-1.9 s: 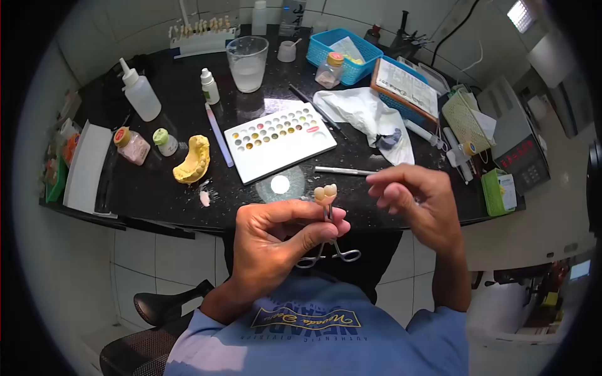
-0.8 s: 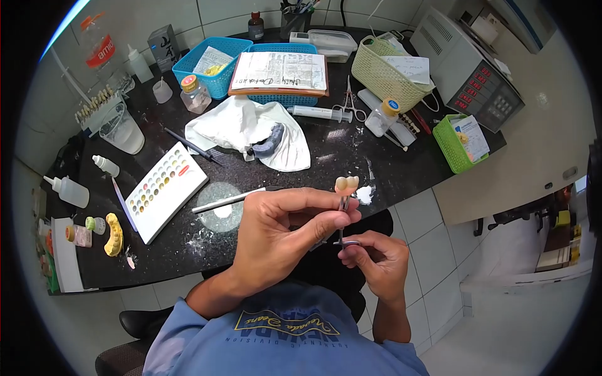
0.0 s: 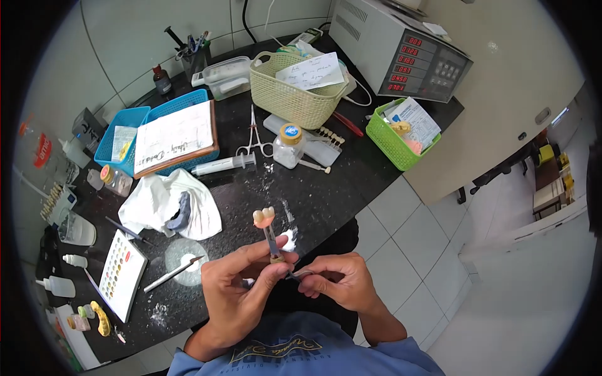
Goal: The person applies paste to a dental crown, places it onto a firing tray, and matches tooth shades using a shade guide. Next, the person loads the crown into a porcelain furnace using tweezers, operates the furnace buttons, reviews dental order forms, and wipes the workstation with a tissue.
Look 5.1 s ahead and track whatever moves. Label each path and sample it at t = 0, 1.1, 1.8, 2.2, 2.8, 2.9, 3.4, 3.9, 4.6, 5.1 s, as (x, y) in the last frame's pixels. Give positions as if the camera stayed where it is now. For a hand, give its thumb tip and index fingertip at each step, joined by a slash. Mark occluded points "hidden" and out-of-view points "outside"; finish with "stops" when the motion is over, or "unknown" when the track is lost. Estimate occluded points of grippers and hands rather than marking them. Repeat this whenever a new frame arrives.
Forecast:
steel locking forceps: (277, 258) (394, 136) (415, 100) (417, 102) (404, 121) (400, 126) (395, 134) (403, 130) (393, 118) (396, 124)
dental crown with pink gum: (263, 217) (369, 98) (397, 65) (400, 71) (382, 87) (377, 89) (381, 109) (419, 125) (385, 87) (388, 91)
curved metal tweezers: hidden (424, 117) (424, 117) (424, 117) (424, 117) (424, 117) (422, 110) (421, 103) (423, 92) (422, 97)
white firing cotton pad: (435, 29) (435, 29) (437, 29) (431, 27) (425, 20) (423, 25) stops
left hand: (284, 265)/(281, 236) (400, 133)/(384, 128) (420, 101)/(413, 99) (424, 100)/(410, 100) (408, 122)/(400, 116) (406, 127)/(396, 122) (400, 139)/(394, 132) (390, 141)/(401, 118) (399, 124)/(392, 115) (403, 124)/(395, 124)
right hand: (305, 283)/(297, 274) (463, 114)/(460, 115) (448, 34)/(438, 19) (442, 31)/(427, 13) (431, 23)/(420, 5) (445, 21)/(440, 4) (422, 117)/(418, 108) (433, 107)/(426, 103) (433, 98)/(424, 97) (423, 107)/(414, 101)

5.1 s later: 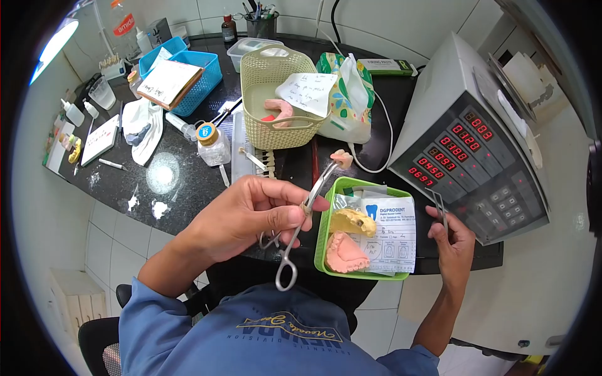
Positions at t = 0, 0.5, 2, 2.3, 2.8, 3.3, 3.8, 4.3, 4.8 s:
steel locking forceps: (306, 209) (301, 208) (304, 220) (304, 228) (310, 212) (322, 203) (309, 211) (310, 218) (307, 217)
dental crown with pink gum: (341, 159) (334, 160) (327, 170) (338, 190) (351, 223) (361, 215) (357, 206) stops
curved metal tweezers: (442, 212) (422, 229) (416, 196) (414, 195) (432, 198) (428, 217) (421, 201) (404, 202) (398, 205)
green basket with dental models and order form: (365, 229) (365, 230) (369, 201) stops
left hand: (304, 215)/(317, 209) (289, 199)/(318, 206) (304, 226)/(313, 219) (305, 235)/(311, 225) (293, 214)/(310, 197) (298, 206)/(325, 193) (302, 220)/(316, 205) (307, 232)/(316, 214) (304, 230)/(315, 214)
right hand: (429, 226)/(430, 210) (407, 239)/(416, 212) (419, 212)/(418, 196) (423, 209)/(420, 192) (445, 213)/(442, 191) (444, 231)/(442, 208) (438, 212)/(430, 191) (425, 210)/(415, 194) (421, 213)/(410, 197)

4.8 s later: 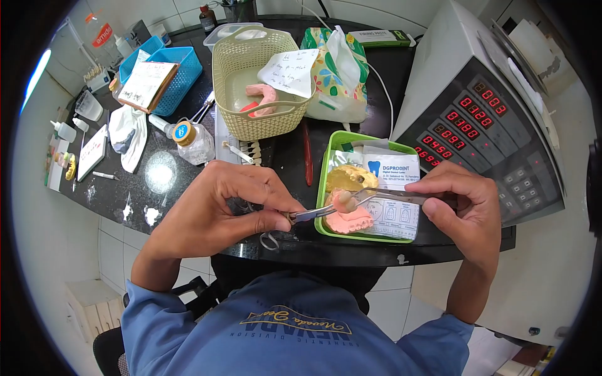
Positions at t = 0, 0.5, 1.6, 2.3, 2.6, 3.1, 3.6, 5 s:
steel locking forceps: (292, 217) (295, 218) (307, 213) (310, 187) (303, 166) (292, 192) (283, 211) (263, 181)
dental crown with pink gum: (344, 201) (346, 201) (363, 188) (359, 147) (343, 102) (304, 125) (301, 155) (308, 175)
curved metal tweezers: (400, 196) (398, 198) (406, 193) (422, 167) (410, 163) (392, 178) (374, 175) (394, 187)
left hand: (289, 233)/(300, 213) (293, 234)/(301, 215) (304, 230)/(310, 212) (309, 204)/(311, 193) (296, 177)/(309, 171) (288, 208)/(298, 196) (278, 224)/(282, 209) (245, 194)/(254, 174)
right hand: (427, 205)/(414, 186) (422, 205)/(408, 189) (421, 202)/(409, 186) (435, 177)/(428, 165) (425, 183)/(427, 168) (400, 210)/(405, 187) (381, 202)/(390, 187) (406, 203)/(402, 177)

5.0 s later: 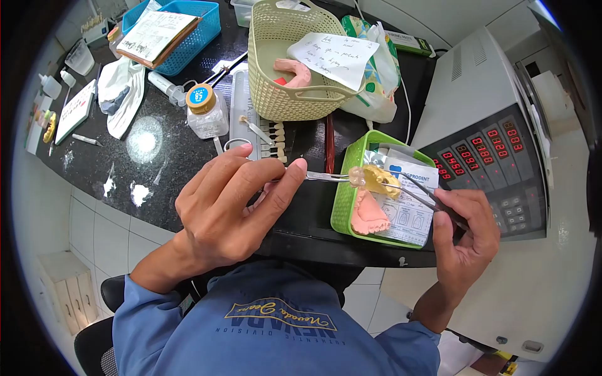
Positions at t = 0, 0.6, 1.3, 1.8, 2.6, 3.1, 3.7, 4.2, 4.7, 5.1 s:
steel locking forceps: (303, 174) (323, 183) (346, 196) (344, 209) (346, 210) (350, 209) (364, 206) (326, 177) (321, 189) (321, 189)
dental crown with pink gum: (357, 176) (373, 133) (374, 129) (368, 137) (372, 144) (377, 148) (382, 144) (422, 141) (427, 146) (424, 148)
curved metal tweezers: (431, 199) (427, 199) (432, 193) (418, 189) (413, 190) (420, 192) (418, 179) (443, 179) (444, 184) (445, 187)
left hand: (275, 184)/(299, 164) (318, 196)/(322, 184) (344, 211)/(352, 198) (341, 220)/(348, 206) (346, 221)/(349, 208) (354, 222)/(345, 218) (364, 242)/(355, 226) (317, 206)/(315, 184) (279, 189)/(279, 183) (171, 98)/(175, 66)
right hand: (437, 216)/(442, 193) (438, 213)/(443, 198) (439, 217)/(448, 195) (420, 214)/(434, 191) (420, 215)/(431, 195) (424, 212)/(433, 193) (427, 201)/(431, 186) (445, 198)/(447, 184) (448, 204)/(446, 191) (447, 204)/(447, 190)

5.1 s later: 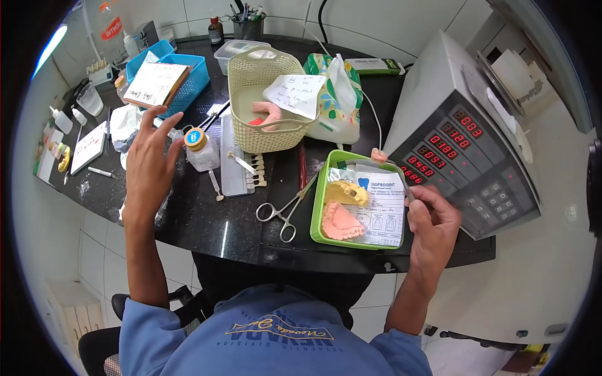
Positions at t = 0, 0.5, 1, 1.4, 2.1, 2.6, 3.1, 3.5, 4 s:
dental crown with pink gum: (379, 155) (385, 154) (370, 152) (381, 159) (374, 164) stops
curved metal tweezers: (406, 186) (406, 183) (397, 181) (405, 191) (396, 201) stops
white firing paste syringe: (169, 129) (174, 140) (144, 165) (265, 201) (315, 201) stops
left hand: (174, 139)/(175, 114) (175, 145)/(170, 133) (123, 180)/(128, 173) (256, 208)/(229, 200) (281, 201)/(279, 205) (277, 204)/(280, 206) (275, 201)/(282, 209) stops
right hand: (410, 201)/(409, 189) (409, 200)/(407, 188) (402, 197)/(402, 185) (406, 208)/(409, 195) (393, 220)/(402, 206) stops

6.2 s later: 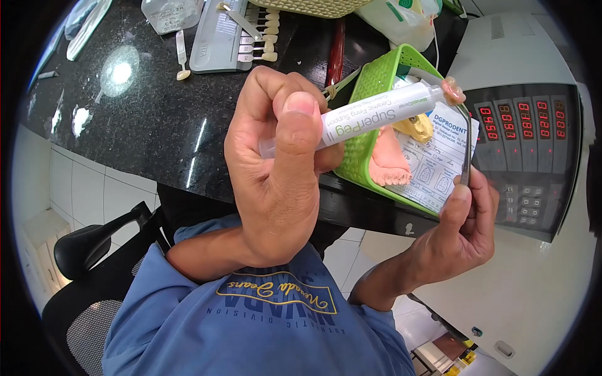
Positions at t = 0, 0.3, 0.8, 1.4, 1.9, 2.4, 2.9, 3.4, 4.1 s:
dental crown with pink gum: (453, 91) (452, 91) (438, 102) hidden hidden (589, 173) stops
curved metal tweezers: (468, 153) (467, 154) (465, 165) (580, 241) (585, 215) (584, 211) stops
white firing paste syringe: (365, 117) (365, 116) (383, 121) (222, 30) (152, 52) (190, 26) (168, 47) (183, 37) (179, 42)
left hand: (301, 90)/(301, 118) (302, 92)/(302, 118) (317, 97)/(303, 129) (156, 95)/(145, 61) (116, 106)/(101, 93) (130, 101)/(102, 89) (114, 110)/(101, 99) (113, 107)/(106, 87) (106, 113)/(104, 86)
right hand: (459, 187)/(469, 166) (458, 186)/(471, 165) (463, 193)/(476, 174) (570, 255)/(576, 250) (579, 231)/(584, 225) (579, 225)/(585, 220) stops

